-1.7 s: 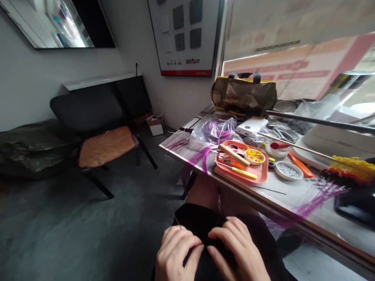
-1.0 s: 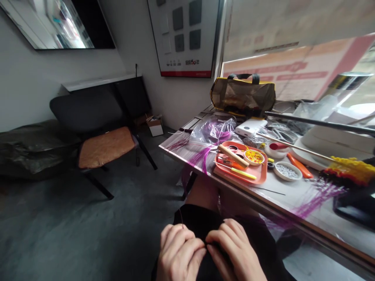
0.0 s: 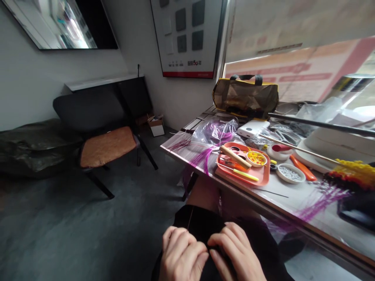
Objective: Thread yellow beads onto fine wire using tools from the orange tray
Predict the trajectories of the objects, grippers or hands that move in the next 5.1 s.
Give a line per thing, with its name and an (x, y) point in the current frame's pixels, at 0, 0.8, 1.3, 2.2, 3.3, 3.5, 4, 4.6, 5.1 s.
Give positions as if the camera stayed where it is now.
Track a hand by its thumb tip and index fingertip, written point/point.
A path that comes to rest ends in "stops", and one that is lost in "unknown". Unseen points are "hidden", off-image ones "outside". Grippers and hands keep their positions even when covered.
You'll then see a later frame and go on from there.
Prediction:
fine wire: (189, 223) (188, 223) (189, 223) (189, 213) (195, 226) hidden hidden hidden hidden
red-orange lighter: (238, 167) (238, 167) (238, 167) (238, 167) (219, 223) (218, 225) (215, 223) (208, 235) (208, 234)
wooden-handled tool: (236, 156) (236, 156) (236, 156) (229, 149) (243, 151) stops
left hand: (201, 248)/(203, 255) (201, 247)/(203, 255) (202, 248)/(203, 256) (186, 217)/(194, 244) (195, 229)/(195, 229) (203, 229)/(200, 244) (197, 228)/(196, 247) (199, 231)/(195, 248) (199, 231)/(195, 249)
right hand: (211, 245)/(211, 252) (219, 242)/(220, 254) (216, 243)/(215, 254) (233, 155)/(230, 158) (199, 224)/(199, 230) (201, 226)/(200, 232) (209, 216)/(202, 233) (207, 217)/(208, 243) (207, 218)/(206, 243)

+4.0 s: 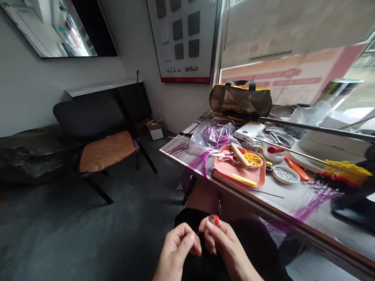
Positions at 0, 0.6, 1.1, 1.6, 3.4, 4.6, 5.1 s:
red-orange lighter: (213, 226) (207, 237) (207, 237) (207, 237) (230, 168) stops
small yellow beads: hidden hidden hidden hidden hidden (231, 198) (213, 230)
right hand: (208, 219)/(202, 236) (205, 219)/(207, 246) (206, 221)/(206, 246) (206, 220)/(207, 248) (252, 160)/(253, 163) (231, 198)/(225, 205) (212, 235)/(211, 242)

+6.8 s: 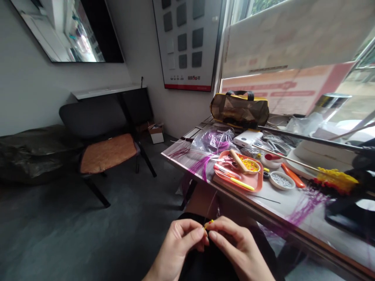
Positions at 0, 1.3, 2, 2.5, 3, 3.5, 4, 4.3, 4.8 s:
fine wire: (207, 216) (210, 211) (212, 212) (213, 212) (210, 224) (208, 234) (206, 246) (206, 230) (206, 233)
small yellow beads: (209, 223) (213, 219) (213, 218) (214, 218) (211, 224) (211, 234) hidden hidden hidden
left hand: (207, 229)/(206, 237) (212, 230)/(210, 234) (216, 231)/(216, 239) (215, 231)/(213, 238) (212, 233)/(209, 232) (201, 252)/(210, 249) (202, 236)/(203, 235) (205, 231)/(205, 232) (199, 223)/(208, 231)
right hand: (210, 231)/(208, 236) (211, 220)/(210, 228) (211, 220)/(210, 228) (212, 221)/(212, 230) (223, 237)/(215, 227) (219, 269)/(204, 261) (208, 229)/(204, 240) (202, 221)/(204, 230) (196, 210)/(203, 215)

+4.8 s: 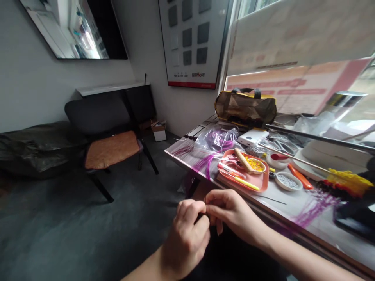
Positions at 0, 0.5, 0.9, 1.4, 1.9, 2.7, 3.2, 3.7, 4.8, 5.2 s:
fine wire: (209, 230) (209, 234) (209, 237) (209, 207) hidden hidden hidden hidden hidden hidden
small yellow beads: hidden (208, 214) (211, 214) (214, 213) (217, 213) (215, 212) hidden hidden hidden (217, 212)
left hand: (203, 220)/(212, 228) (209, 220)/(206, 221) (214, 223)/(210, 228) (206, 226)/(215, 230) (211, 221)/(207, 223) (210, 219)/(205, 220) (206, 225)/(216, 230) (209, 219)/(208, 223) (204, 224)/(217, 228) (209, 218)/(204, 218)
right hand: (200, 207)/(206, 212) (216, 229)/(207, 230) (215, 224)/(210, 230) (203, 206)/(208, 213) (222, 235)/(208, 231) (219, 237)/(207, 233) (203, 199)/(208, 208) (215, 221)/(206, 225) (203, 199)/(208, 208) (222, 238)/(207, 234)

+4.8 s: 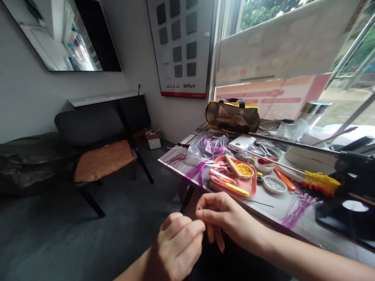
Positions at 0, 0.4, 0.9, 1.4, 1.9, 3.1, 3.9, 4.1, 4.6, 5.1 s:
small yellow beads: hidden (208, 221) hidden hidden hidden (201, 254) (202, 257) (201, 255) (200, 251) (200, 258)
left hand: (197, 234)/(208, 237) (201, 228)/(196, 228) (199, 233)/(208, 242) (203, 233)/(205, 244) (194, 233)/(201, 245) (194, 251)/(199, 261) (194, 255)/(198, 267) (196, 252)/(197, 266) (198, 250)/(197, 261) (195, 255)/(198, 262)
right hand: (193, 209)/(200, 217) (212, 247)/(199, 244) (196, 214)/(198, 220) (200, 223)/(203, 237) (202, 233)/(199, 229) (207, 259)/(205, 264) (206, 259)/(205, 265) (205, 258)/(204, 264) (201, 254)/(204, 261) (202, 258)/(205, 265)

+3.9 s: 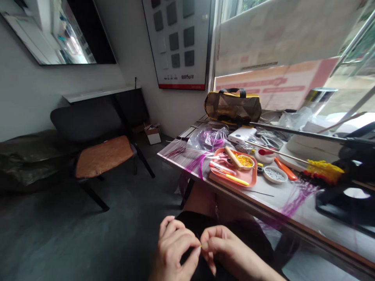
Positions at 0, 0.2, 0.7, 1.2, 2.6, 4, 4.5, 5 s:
small yellow beads: (201, 246) (200, 244) (200, 241) (200, 247) (201, 235) (200, 240) stops
left hand: (193, 244)/(197, 255) (195, 242)/(196, 254) (198, 239)/(197, 250) (195, 244)/(198, 251) (201, 244)/(197, 240) (203, 230)/(199, 247) (204, 239)/(198, 245) (208, 245)/(199, 249)
right hand: (205, 248)/(204, 253) (204, 246)/(204, 252) (200, 243)/(204, 249) (201, 247)/(204, 253) (202, 235)/(204, 245) (208, 239)/(203, 249) (207, 241)/(203, 251) (207, 242)/(202, 250)

